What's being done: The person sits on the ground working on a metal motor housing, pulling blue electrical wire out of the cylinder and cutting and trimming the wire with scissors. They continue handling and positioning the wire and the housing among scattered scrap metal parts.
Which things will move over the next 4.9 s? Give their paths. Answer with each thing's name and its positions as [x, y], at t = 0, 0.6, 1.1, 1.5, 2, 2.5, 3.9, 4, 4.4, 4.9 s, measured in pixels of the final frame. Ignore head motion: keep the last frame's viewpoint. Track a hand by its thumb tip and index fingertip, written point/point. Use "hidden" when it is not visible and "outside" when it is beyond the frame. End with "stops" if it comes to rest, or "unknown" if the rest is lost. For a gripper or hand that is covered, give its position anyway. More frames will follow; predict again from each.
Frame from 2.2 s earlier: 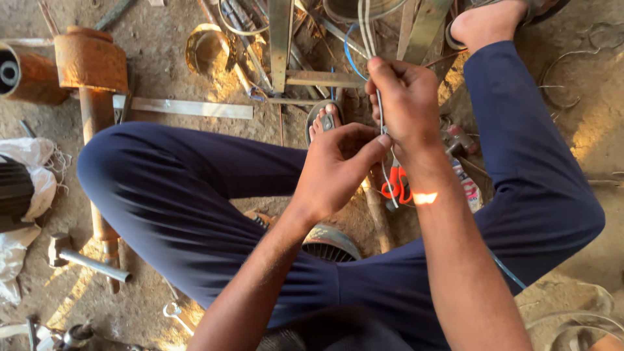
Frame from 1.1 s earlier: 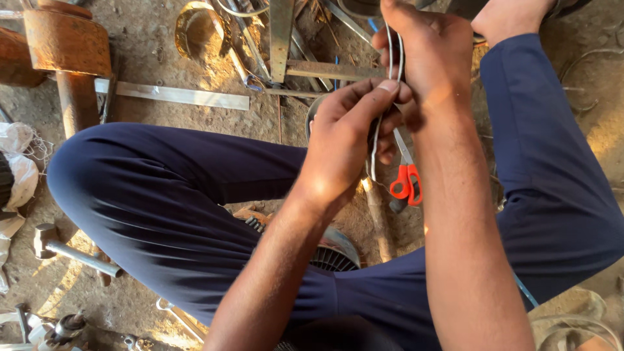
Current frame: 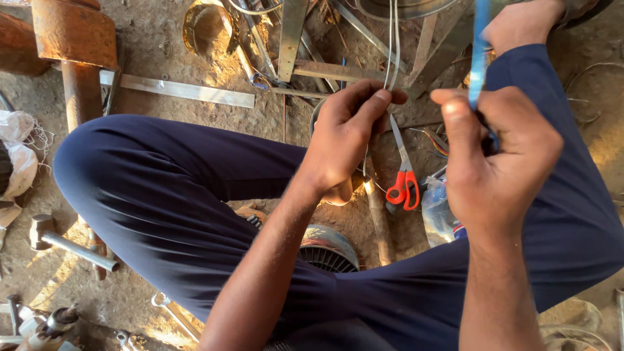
white doubled wire: [392, 76] [394, 41] [374, 134] [374, 134] [381, 90] [381, 88] [387, 73] [387, 74] [388, 78] [396, 70]
blue plastic strip: [477, 73] [424, 42] [412, 74] [425, 45] [436, 68] [465, 87] [423, 23] [425, 9] [448, 1] [444, 2]
left hand: [387, 94]/[403, 98] [431, 82]/[434, 86] [417, 58]/[411, 66] [421, 23]/[410, 42] [403, 27]/[393, 58] [389, 19]/[386, 31] [393, 23]/[391, 30] [394, 25]/[391, 34] [397, 41]/[398, 58] [399, 91]/[394, 101]
right hand: [451, 97]/[446, 111] [428, 154]/[431, 122] [429, 126]/[431, 117] [447, 90]/[457, 75] [458, 89]/[470, 84] [479, 106]/[499, 109] [428, 35]/[429, 30] [430, 19]/[435, 17] [454, 6]/[447, 1] [445, 0]/outside

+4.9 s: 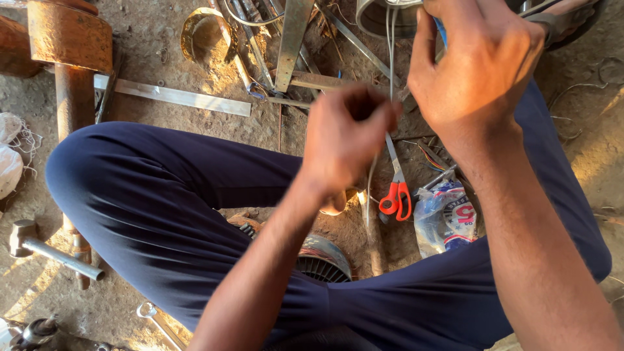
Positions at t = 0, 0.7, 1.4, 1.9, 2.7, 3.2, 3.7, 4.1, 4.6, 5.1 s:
white doubled wire: [392, 88] [385, 121] [394, 105] [402, 98] [380, 94] [384, 96] [390, 73] [396, 82] [370, 146] [373, 147]
blue plastic strip: [441, 29] [444, 36] [521, 27] [537, 26] [424, 64] [466, 52] [412, 54] [415, 61] [434, 62] [455, 45]
left hand: [395, 109]/[390, 117] [388, 146]/[383, 156] [401, 108]/[399, 126] [403, 71]/[411, 82] [389, 63]/[396, 76] [391, 68]/[398, 80] [395, 62]/[394, 66] [401, 35]/[392, 39] [423, 9]/[423, 14] [410, 12]/[421, 21]
right hand: [441, 26]/[434, 22] [448, 35]/[438, 14] [538, 86]/[547, 59] [541, 80]/[544, 57] [413, 61]/[425, 71] [461, 29]/[467, 37] [408, 64]/[417, 70] [415, 66]/[421, 69] [439, 64]/[436, 60] [452, 33]/[445, 27]

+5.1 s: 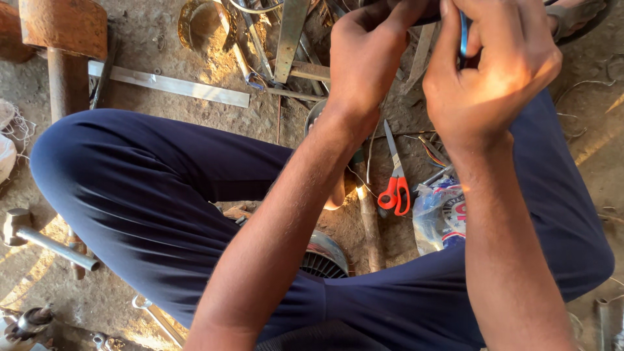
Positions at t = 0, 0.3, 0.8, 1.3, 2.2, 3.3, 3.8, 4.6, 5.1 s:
white doubled wire: [373, 141] [384, 96] [386, 89] [388, 95] [395, 51] hidden hidden [402, 75] [402, 75]
blue plastic strip: [463, 34] [469, 27] [455, 25] [459, 30] [441, 20] hidden hidden [494, 256] [438, 150]
left hand: outside/[428, 8] [396, 21]/[404, 32] [384, 42]/[381, 46] [397, 57]/[399, 64] [398, 52]/[404, 55] [396, 63]/[394, 55] [387, 62]/[386, 47] [364, 73]/[362, 71] [429, 161]/[426, 147]
right hand: [460, 21]/[454, 13] [468, 22]/[462, 18] [456, 16]/[449, 19] [464, 22]/[468, 38] [444, 20]/[446, 29] unknown

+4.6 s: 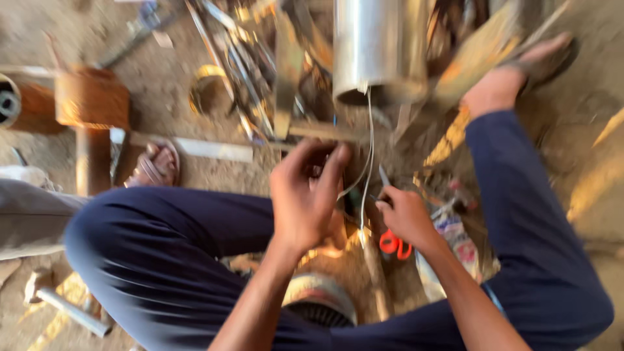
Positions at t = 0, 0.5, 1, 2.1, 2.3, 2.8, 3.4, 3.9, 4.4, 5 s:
white doubled wire: [371, 156] [371, 156] [371, 156] [371, 156] [371, 156] [364, 186] [364, 182] [363, 177] [372, 155] [354, 171]
blue plastic strip: [492, 297] [407, 217] [399, 181] [431, 133] [416, 122] [368, 97] hidden hidden hidden hidden
left hand: [343, 149]/[342, 145] [397, 230]/[394, 218] [376, 181]/[374, 175] [363, 133]/[359, 117] [356, 141]/[358, 134] [346, 146]/[356, 143] [338, 151]/[349, 145] [364, 146]/[369, 139] [363, 121]/[367, 116] [332, 136]/[338, 127]
right hand: [381, 203]/[383, 200] [412, 231]/[413, 224] [424, 195]/[425, 192] [425, 123]/[427, 122] [407, 96]/[405, 102] [384, 90]/[382, 95] [368, 90]/[380, 95] [366, 84]/[382, 84] [375, 77]/[382, 74] [363, 96]/[385, 74]

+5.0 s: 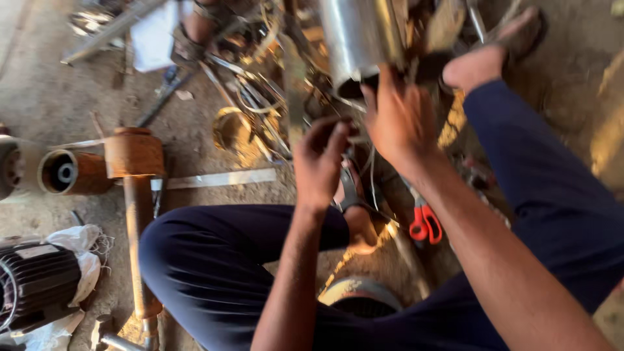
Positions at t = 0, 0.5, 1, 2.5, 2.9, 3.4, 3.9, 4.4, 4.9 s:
white doubled wire: [371, 156] [364, 166] [363, 164] hidden [358, 148] [332, 130] [353, 117] [374, 105] [367, 99]
blue plastic strip: hidden hidden hidden hidden [467, 167] [462, 175] [459, 154] [462, 153] [459, 148]
left hand: [344, 128]/[348, 121] [333, 125]/[344, 84] [347, 119]/[349, 94] [380, 149]/[374, 146] [367, 177]/[366, 181] [342, 152]/[322, 132] [365, 113]/[361, 80] [364, 135]/[361, 111] [368, 126]/[359, 112]
right hand: [364, 91]/[379, 68] [363, 94]/[360, 67] [357, 97]/[364, 82] [349, 68]/[367, 55] [374, 76]/[379, 52] [386, 76]/[384, 63] [387, 74]/[397, 49] [388, 67]/[407, 69] [383, 78]/[391, 52]

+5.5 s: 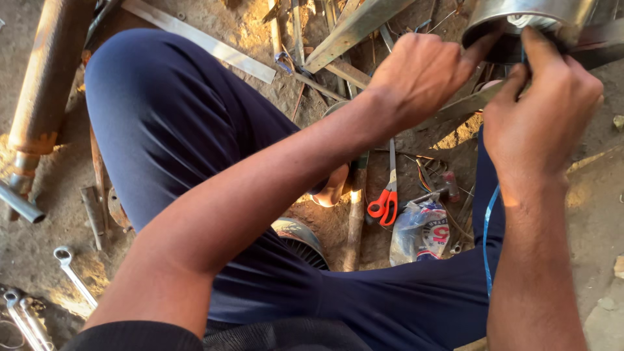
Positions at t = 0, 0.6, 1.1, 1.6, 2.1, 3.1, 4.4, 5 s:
left hand: [456, 67]/[497, 13] [443, 63]/[480, 18] [444, 73]/[470, 41] [428, 72]/[473, 26] [428, 61]/[454, 30] [445, 59]/[454, 39] [449, 52]/[451, 41] [465, 58]/[460, 41]
right hand: [527, 79]/[526, 37] [513, 75]/[526, 30] [499, 77]/[525, 24] [507, 74]/[533, 27] [504, 68]/[523, 30] [506, 53]/[516, 23] [492, 59]/[494, 53] [492, 55]/[493, 46]

